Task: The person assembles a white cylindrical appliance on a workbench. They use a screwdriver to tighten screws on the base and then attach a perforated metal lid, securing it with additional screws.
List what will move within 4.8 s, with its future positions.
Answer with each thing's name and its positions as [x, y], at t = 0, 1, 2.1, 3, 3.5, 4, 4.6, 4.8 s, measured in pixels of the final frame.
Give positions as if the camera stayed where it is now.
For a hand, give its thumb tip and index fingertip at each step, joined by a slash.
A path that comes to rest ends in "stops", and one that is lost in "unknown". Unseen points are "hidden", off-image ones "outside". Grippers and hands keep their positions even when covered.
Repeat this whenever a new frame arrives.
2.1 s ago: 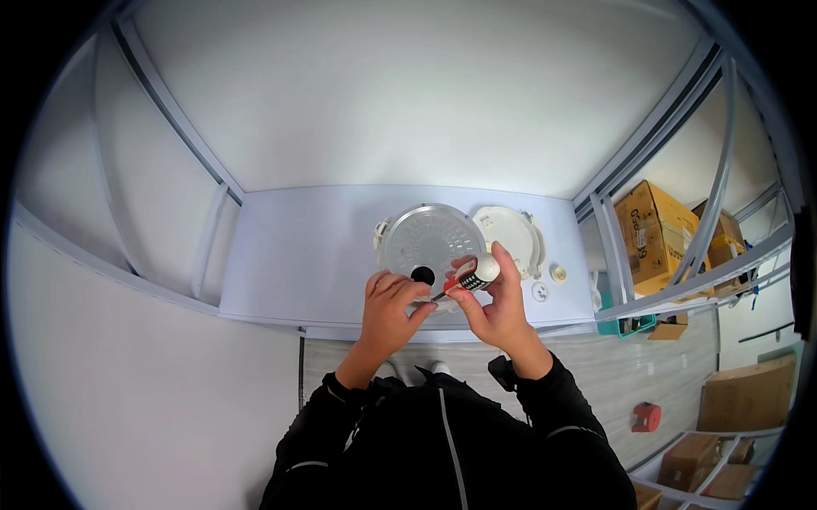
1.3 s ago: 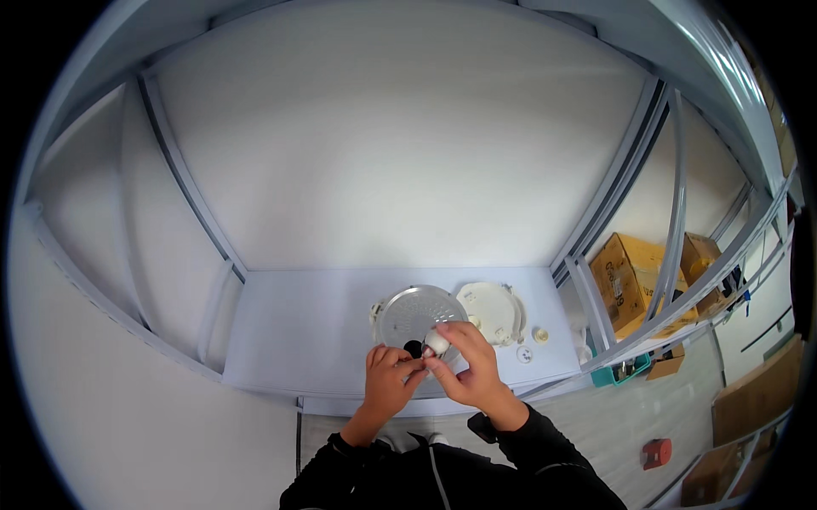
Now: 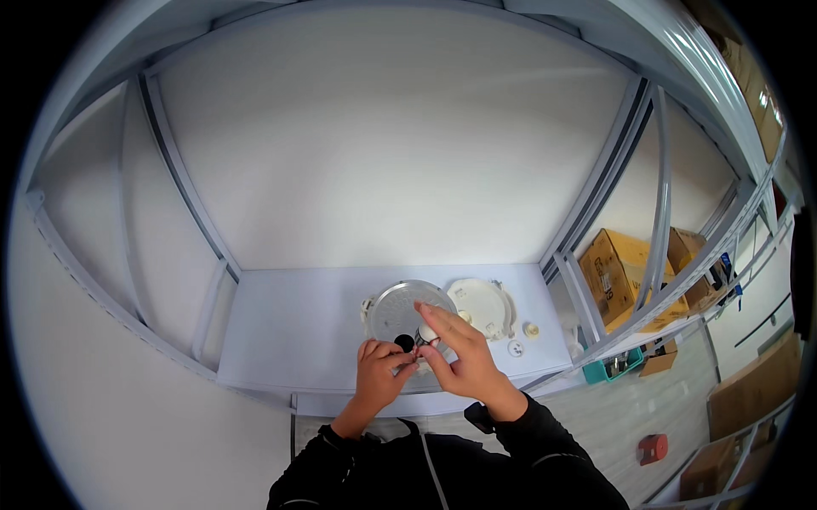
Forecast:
red, white and black screwdriver: [425, 338] [425, 332] [493, 318] [499, 304] [511, 292] [517, 288] [527, 294] [525, 296]
left hand: [416, 366]/[411, 359] [414, 363]/[412, 356] [404, 361]/[394, 353] [448, 344]/[435, 337] [401, 342]/[396, 338] [411, 330]/[409, 326] [453, 334]/[452, 325] [453, 333]/[453, 325]
right hand: [413, 354]/[419, 315] [417, 349]/[426, 300] [476, 326]/[507, 289] [481, 316]/[512, 273] [496, 303]/[522, 262] [502, 300]/[532, 257] [520, 302]/[552, 263] [522, 303]/[550, 264]

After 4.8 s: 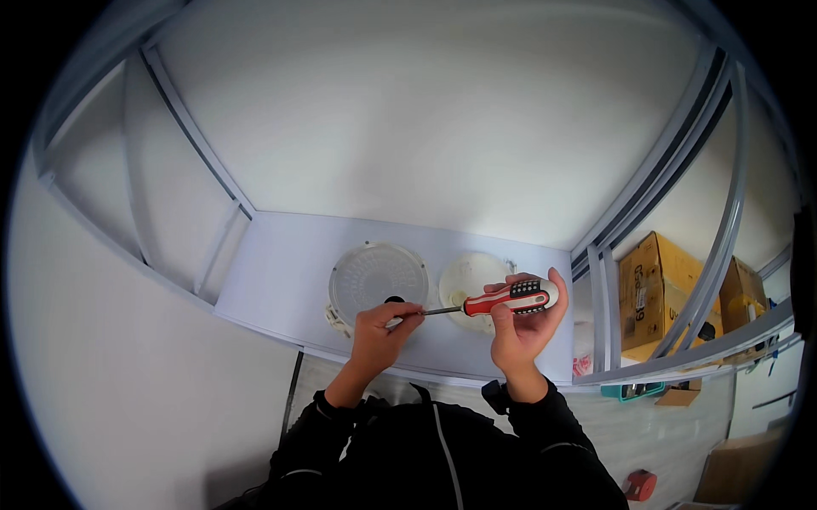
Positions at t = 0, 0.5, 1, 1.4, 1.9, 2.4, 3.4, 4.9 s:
red, white and black screwdriver: [500, 301] [497, 302] [444, 300] [403, 301] [405, 311] [401, 311] [364, 312] [368, 316]
left hand: [418, 317]/[419, 309] [414, 321]/[417, 309] [380, 328]/[384, 317] [376, 331]/[376, 316] [385, 335]/[381, 323] stops
right hand: [492, 308]/[549, 267] [491, 309]/[549, 265] [436, 307]/[503, 249] [392, 312]/[441, 258] [392, 321]/[433, 271] [387, 322]/[425, 273] [349, 330]/[367, 281] [361, 329]/[366, 292]

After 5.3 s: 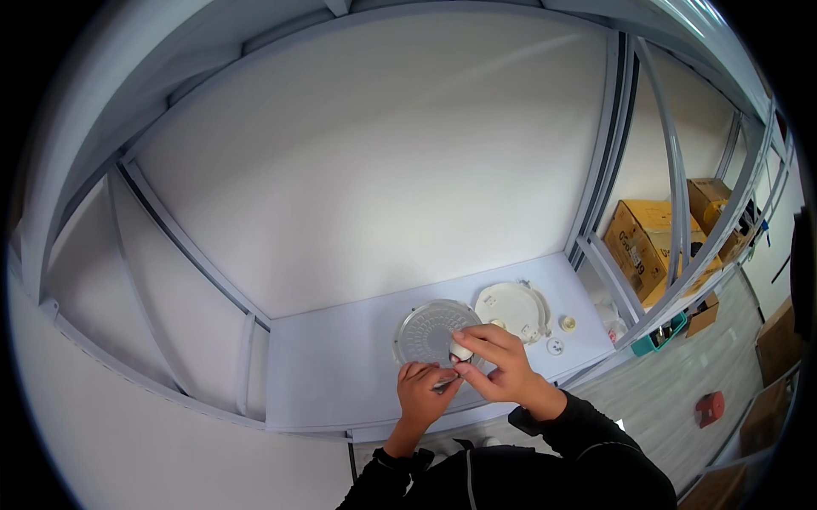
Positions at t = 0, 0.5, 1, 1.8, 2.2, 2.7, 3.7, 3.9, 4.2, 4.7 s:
red, white and black screwdriver: [460, 353] [464, 358] [456, 356] [457, 355] [464, 352] [567, 347] [600, 348] [612, 320] [615, 307] [564, 343]
left hand: [458, 378]/[451, 376] [458, 378]/[450, 376] [460, 378]/[451, 375] [458, 378]/[451, 372] [458, 379]/[452, 373] [454, 379]/[450, 374] [485, 377]/[487, 372] [525, 367]/[527, 357] [529, 356]/[528, 343] [526, 355]/[523, 344]
right hand: [459, 369]/[455, 334] [458, 369]/[455, 336] [451, 369]/[447, 335] [442, 371]/[441, 325] [452, 364]/[465, 322] [553, 336]/[603, 318] [590, 339]/[632, 317] [599, 321]/[621, 290] [597, 308]/[607, 278] [541, 325]/[548, 304]

